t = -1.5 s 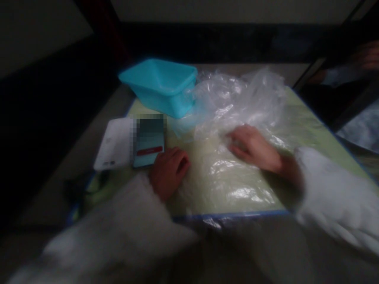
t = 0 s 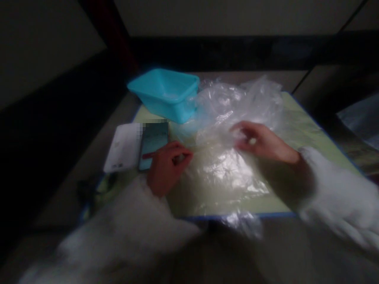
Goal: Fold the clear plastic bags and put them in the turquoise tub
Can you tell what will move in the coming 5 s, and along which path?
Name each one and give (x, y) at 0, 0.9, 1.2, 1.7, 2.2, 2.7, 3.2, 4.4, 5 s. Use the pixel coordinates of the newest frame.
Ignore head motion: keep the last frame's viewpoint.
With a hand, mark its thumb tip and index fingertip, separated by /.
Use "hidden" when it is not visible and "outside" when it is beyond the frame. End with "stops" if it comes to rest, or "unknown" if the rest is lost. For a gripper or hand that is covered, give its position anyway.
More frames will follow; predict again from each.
clear plastic bag: (224, 180) (230, 200) (229, 194) (232, 195) (232, 194) (232, 194) (228, 189) stops
left hand: (192, 153)/(193, 157) (202, 228)/(207, 211) (217, 215)/(229, 184) (215, 196)/(217, 167) (216, 202)/(218, 170) (214, 203)/(218, 171) (193, 164)/(195, 156) (196, 169)/(198, 168) (193, 162)/(193, 165)
right hand: (234, 144)/(230, 135) (268, 231)/(252, 212) (254, 160)/(249, 162) (227, 170)/(211, 157) (217, 195)/(214, 161) (237, 186)/(231, 153) (235, 147)/(232, 147) (234, 162)/(237, 166) (234, 161)/(237, 165)

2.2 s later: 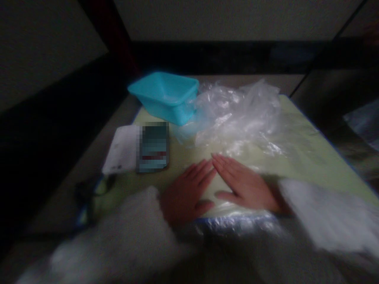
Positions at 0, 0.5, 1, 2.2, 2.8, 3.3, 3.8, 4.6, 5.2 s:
clear plastic bag: (231, 197) (231, 196) (227, 192) (227, 192) (228, 191) (226, 188) (228, 188) (232, 186) (232, 187)
left hand: (215, 204)/(217, 173) (213, 206)/(217, 173) (193, 166)/(194, 159) (195, 171)/(197, 170) (193, 164)/(192, 167) (218, 189)/(215, 160) (213, 189)/(212, 162) (214, 196)/(215, 164) (213, 198)/(217, 162)
right hand: (217, 197)/(213, 163) (236, 189)/(230, 156) (234, 149)/(231, 150) (233, 165)/(236, 168) (233, 163)/(236, 168) (219, 188)/(212, 155) (233, 186)/(223, 154) (243, 172)/(244, 169) (252, 176)/(248, 178)

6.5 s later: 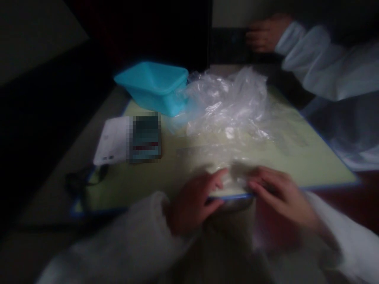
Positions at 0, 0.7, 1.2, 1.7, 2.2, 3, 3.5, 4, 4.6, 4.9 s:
clear plastic bag: (224, 174) (223, 174) (221, 175) (213, 176) (212, 180) (210, 181) (210, 183) (210, 181) (204, 189) (205, 189)
left hand: (219, 198)/(227, 172) (229, 210)/(229, 181) (219, 209)/(222, 182) (192, 203)/(194, 180) (165, 209)/(183, 197) (188, 246)/(204, 231) (190, 249)/(204, 231) (174, 227)/(188, 214) (177, 226)/(186, 220) (172, 214)/(185, 204)
right hand: (250, 183)/(252, 192) (225, 218)/(226, 178) (231, 211)/(231, 178) (236, 209)/(232, 182) (257, 206)/(240, 197) (260, 164)/(257, 161) (225, 180)/(219, 151) (232, 175)/(227, 144) (219, 202)/(212, 169) (219, 201)/(212, 168)

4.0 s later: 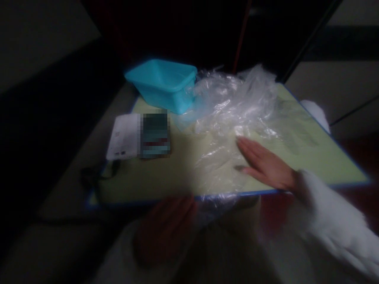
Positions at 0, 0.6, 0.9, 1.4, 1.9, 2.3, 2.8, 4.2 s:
clear plastic bag: (219, 177) (213, 185) (214, 185) (217, 195) (224, 195) (224, 195) (223, 193) (220, 160)
left hand: (186, 221)/(198, 209) (188, 220)/(196, 215) (183, 209)/(195, 199) (195, 231)/(211, 218) (214, 235)/(227, 230) (204, 215)/(213, 205) (203, 196)/(210, 193) (197, 167)/(194, 149)
right hand: (240, 172)/(236, 142) (229, 198)/(221, 165) (229, 198)/(221, 165) (229, 188)/(212, 161) (251, 218)/(236, 183) (248, 212)/(232, 188) (254, 201)/(234, 181) (240, 153)/(242, 140)

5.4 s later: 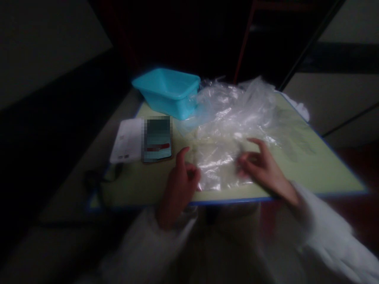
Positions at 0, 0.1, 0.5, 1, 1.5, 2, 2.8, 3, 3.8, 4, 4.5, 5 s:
clear plastic bag: (220, 164) (220, 164) (220, 165) (219, 167) (218, 168) (218, 168) (215, 168) (213, 169) (211, 168) stops
left hand: (199, 171)/(189, 149) (199, 171)/(189, 149) (198, 177)/(184, 152) (195, 182)/(183, 156) (192, 186)/(187, 166) (195, 185)/(187, 165) (191, 184)/(191, 164) (196, 196)/(191, 171) (166, 193)/(189, 176) stops
right hand: (240, 162)/(247, 143) (241, 161)/(249, 142) (249, 171)/(259, 147) (248, 183)/(255, 155) (252, 181)/(248, 171) (249, 181)/(248, 168) (243, 180)/(240, 171) (236, 205)/(234, 177) (246, 190)/(225, 175) stops

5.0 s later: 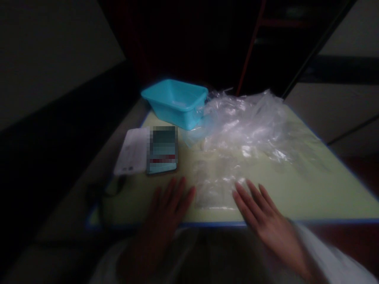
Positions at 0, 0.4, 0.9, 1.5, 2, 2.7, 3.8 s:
clear plastic bag: (217, 185) (221, 185) (222, 185) (224, 184) (225, 183) (225, 184) (229, 185)
left hand: (171, 210)/(194, 190) (172, 219)/(188, 192) (222, 188)/(223, 166) (224, 193)/(222, 169) (223, 189)/(225, 166) (223, 197)/(219, 168) (205, 206)/(211, 204)
right hand: (256, 212)/(233, 193) (254, 224)/(245, 193) (225, 194)/(220, 167) (228, 197)/(228, 167) (233, 193)/(228, 165) (235, 203)/(230, 166) (270, 198)/(257, 197)

